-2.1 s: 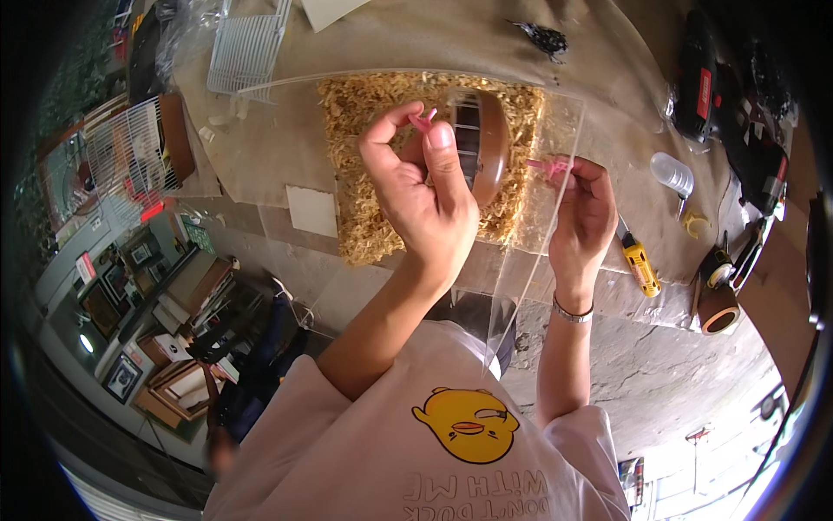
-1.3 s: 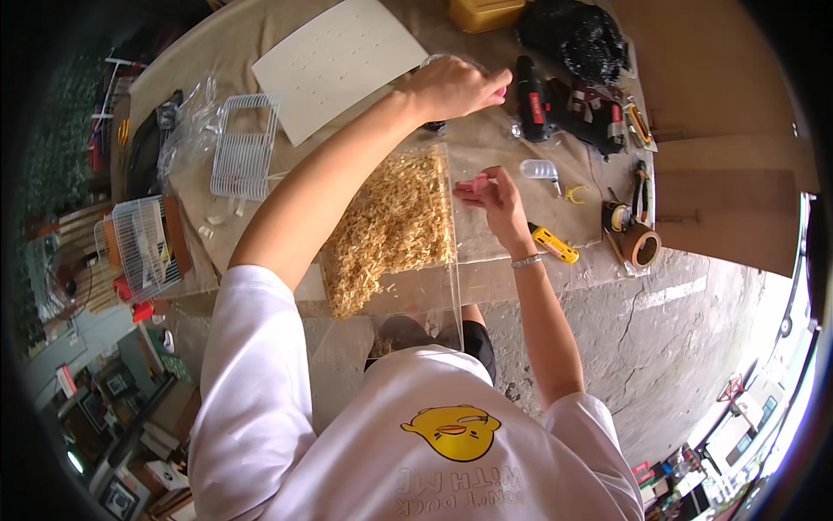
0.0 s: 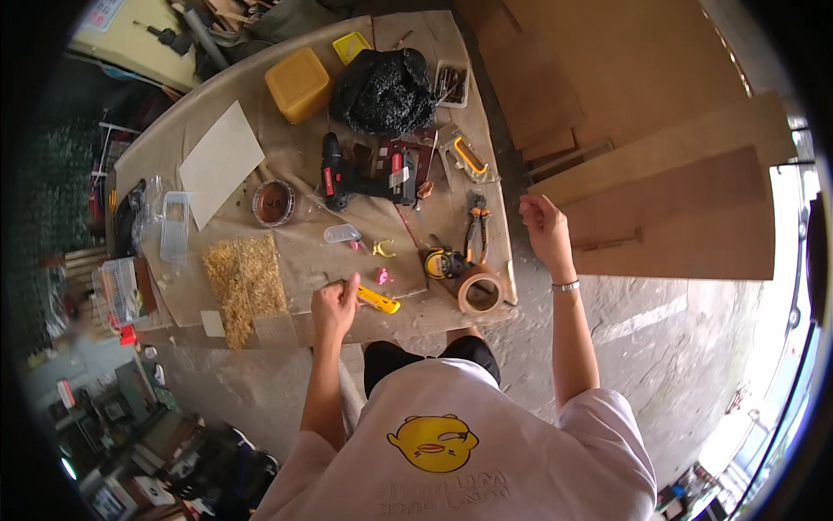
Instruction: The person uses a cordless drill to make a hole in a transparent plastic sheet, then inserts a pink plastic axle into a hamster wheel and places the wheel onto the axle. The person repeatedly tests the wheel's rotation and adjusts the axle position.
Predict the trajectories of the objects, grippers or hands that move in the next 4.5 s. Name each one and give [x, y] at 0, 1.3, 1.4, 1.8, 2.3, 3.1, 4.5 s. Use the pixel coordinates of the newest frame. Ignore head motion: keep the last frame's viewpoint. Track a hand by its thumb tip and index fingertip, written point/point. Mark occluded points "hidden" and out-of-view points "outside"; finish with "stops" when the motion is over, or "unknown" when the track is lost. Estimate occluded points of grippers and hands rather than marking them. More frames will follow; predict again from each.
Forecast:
black and red cordless drill: [354, 178] [354, 178] [354, 178] [350, 178] [352, 163] [485, 246] [417, 464]
long thick drill bit: hidden [438, 62] [438, 82] [421, 276] [321, 307] [304, 251] [385, 258]
short thin drill bit: hidden hidden hidden hidden hidden [350, 153] [298, 496]
left hand: [355, 280]/[353, 291] [481, 211]/[484, 215] [473, 161]/[467, 160] [406, 275]/[412, 259] [308, 312]/[307, 292] [320, 267]/[317, 251] [310, 501]/[339, 504]
right hand: [524, 205]/[524, 202] [460, 75]/[453, 76] [465, 96]/[456, 95] [368, 184]/[352, 163] [372, 183]/[341, 140] [468, 285]/[479, 229] [418, 457]/[380, 453]

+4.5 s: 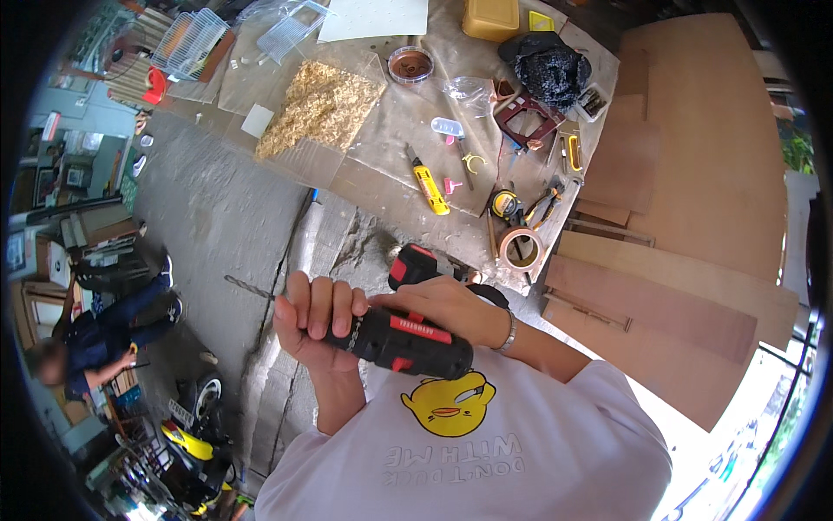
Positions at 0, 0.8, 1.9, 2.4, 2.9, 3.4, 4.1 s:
black and red cordless drill: [404, 339] [291, 270] [280, 267] [263, 299] [326, 236] [345, 246] [402, 216]
short thin drill bit: [250, 288] [211, 203] [200, 200] [169, 226] [253, 152] [278, 151] [346, 115]
left hand: [269, 296]/[297, 324] [238, 195]/[234, 225] [226, 195]/[223, 224] [191, 225]/[193, 251] [279, 154]/[293, 164] [303, 154]/[311, 171] [341, 135]/[387, 135]
right hand: [406, 333]/[376, 300] [304, 296]/[301, 240] [310, 294]/[296, 232] [287, 297]/[275, 262] [326, 262]/[331, 242] [345, 277]/[348, 256] [414, 226]/[384, 211]

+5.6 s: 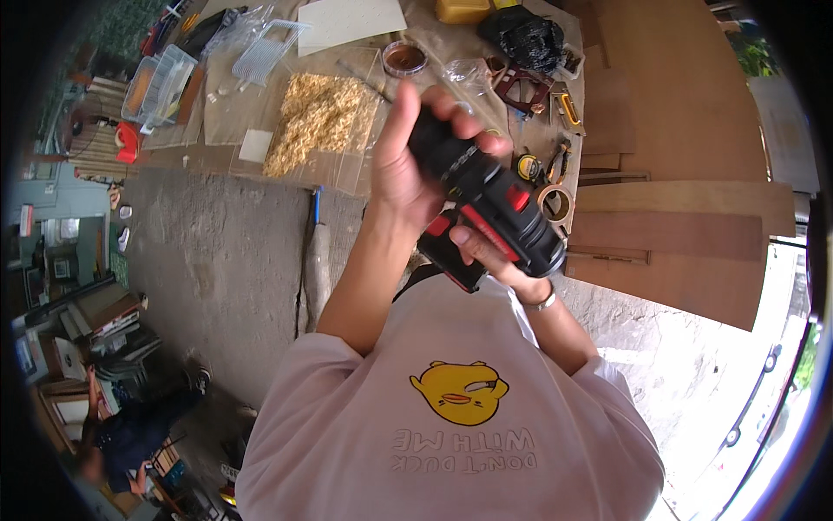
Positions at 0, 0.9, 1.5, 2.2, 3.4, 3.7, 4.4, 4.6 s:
black and red cordless drill: [488, 202] [455, 205] [496, 308] [496, 267] [577, 196] [582, 197] [592, 189] [590, 189]
short thin drill bit: [364, 82] [309, 143] [323, 204] [390, 146] hidden hidden [445, 134] [445, 134]
left hand: [387, 86]/[452, 93] [336, 118]/[362, 154] [394, 202]/[391, 236] [407, 152]/[441, 203] [456, 132]/[450, 113] [445, 122]/[448, 100] [472, 180]/[468, 160] [471, 177]/[467, 161]
right hand: [451, 241]/[447, 210] [442, 232]/[436, 230] [458, 311]/[459, 289] [476, 286]/[480, 260] [566, 214]/[567, 207] [572, 216]/[572, 206] [577, 208]/[577, 198] [575, 209]/[575, 199]

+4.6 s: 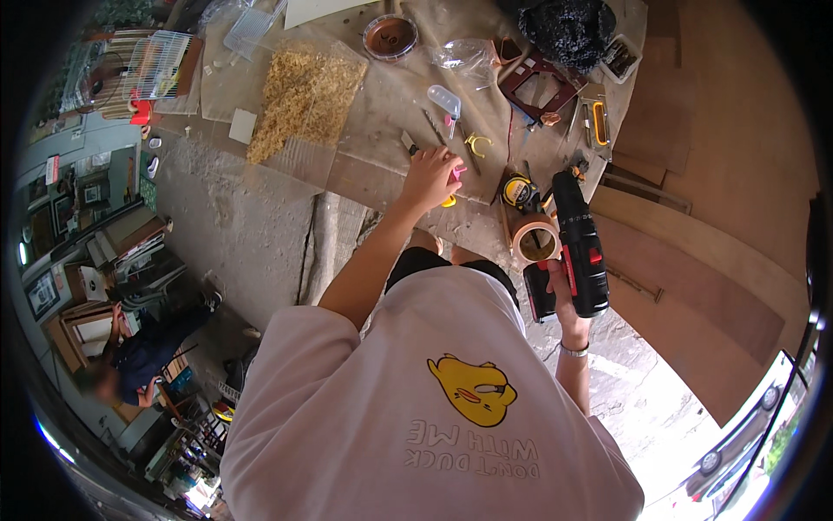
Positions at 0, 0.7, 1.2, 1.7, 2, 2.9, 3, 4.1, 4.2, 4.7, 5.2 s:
black and red cordless drill: [579, 247] [582, 246] [564, 238] [560, 244] [539, 249] [433, 230] [426, 228] [353, 293] [354, 301] [364, 319] [363, 270]
long thick drill bit: [470, 151] [470, 151] [470, 151] [469, 141] [395, 125] [40, 270] [31, 286] [44, 322] [136, 192] [175, 205] [228, 209]
short thin drill bit: [435, 129] [429, 129] [424, 129] [422, 141] stops
left hand: [457, 181]/[456, 162] [439, 127]/[430, 116] [437, 127]/[427, 125] [476, 148]/[472, 152] [419, 131]/[428, 130] [167, 170]/[215, 187] [142, 167]/[195, 197] [154, 225]/[230, 255] [176, 259]/[242, 274] [288, 269]/[269, 294] [282, 183]/[283, 201]
right hand: [549, 267]/[556, 254] [552, 263]/[558, 249] [537, 259]/[543, 250] [533, 264]/[539, 249] [515, 273]/[515, 268] [370, 243]/[389, 216] [363, 242]/[381, 216] [371, 240]/[380, 210] [373, 240]/[381, 215] [383, 259]/[388, 245] [389, 249]/[384, 235]

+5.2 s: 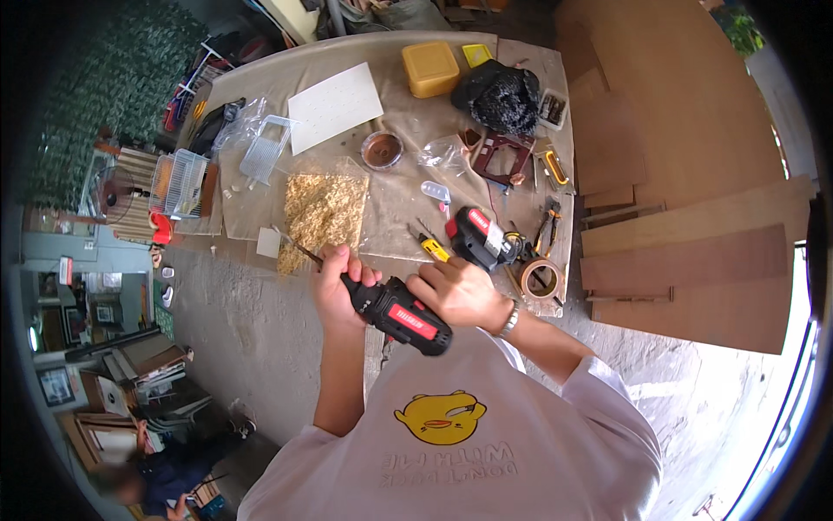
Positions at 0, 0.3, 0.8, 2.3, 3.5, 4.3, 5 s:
black and red cordless drill: [409, 310] [440, 287] [467, 241] [448, 222] [442, 224] [447, 230] [448, 231]
long thick drill bit: [308, 253] [361, 241] [394, 207] [379, 215] [375, 214] [376, 220] [377, 222]
left hand: [338, 248]/[338, 265] [352, 241]/[373, 234] [340, 237]/[324, 224] [355, 210]/[351, 197] stops
right hand: [425, 293]/[420, 281] [461, 280]/[444, 251] [459, 263]/[453, 256] [445, 243]/[443, 241] [440, 241]/[433, 237] [443, 249]/[437, 244] [445, 252]/[438, 245]

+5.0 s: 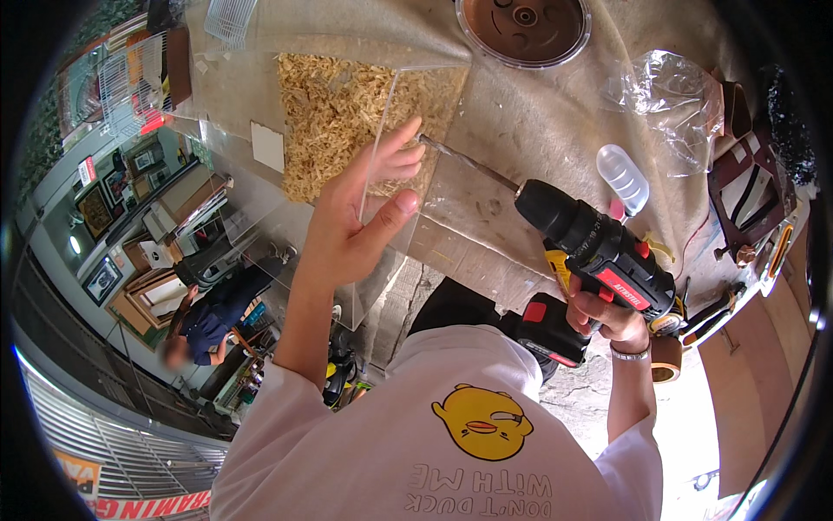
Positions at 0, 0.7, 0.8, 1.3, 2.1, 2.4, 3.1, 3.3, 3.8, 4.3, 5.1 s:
black and red cordless drill: [599, 254] [597, 254] [597, 255] [597, 255] [615, 325] [633, 391] [586, 265] [585, 266] [599, 252] [602, 245] [580, 280]
long thick drill bit: [469, 163] [468, 161] [468, 160] [468, 160] [453, 203] [539, 255] [464, 157] [464, 160] [468, 157] [471, 153] [465, 186]
left hand: [418, 195]/[408, 125] [417, 191]/[408, 124] [419, 191]/[409, 123] [420, 191]/[409, 125] [605, 333]/[651, 306] [636, 383]/[667, 403] [418, 209]/[401, 136] [416, 200]/[404, 133] [413, 209]/[401, 132] [411, 212]/[395, 128] [407, 235]/[396, 152]
right hand: [575, 305]/[571, 270] [574, 305]/[571, 273] [574, 304]/[571, 273] [572, 302]/[572, 276] [579, 341]/[579, 324] [619, 375]/[621, 358] [561, 314]/[555, 276] [563, 310]/[554, 279] [578, 299]/[574, 278] [583, 292]/[576, 274] [560, 323]/[560, 297]

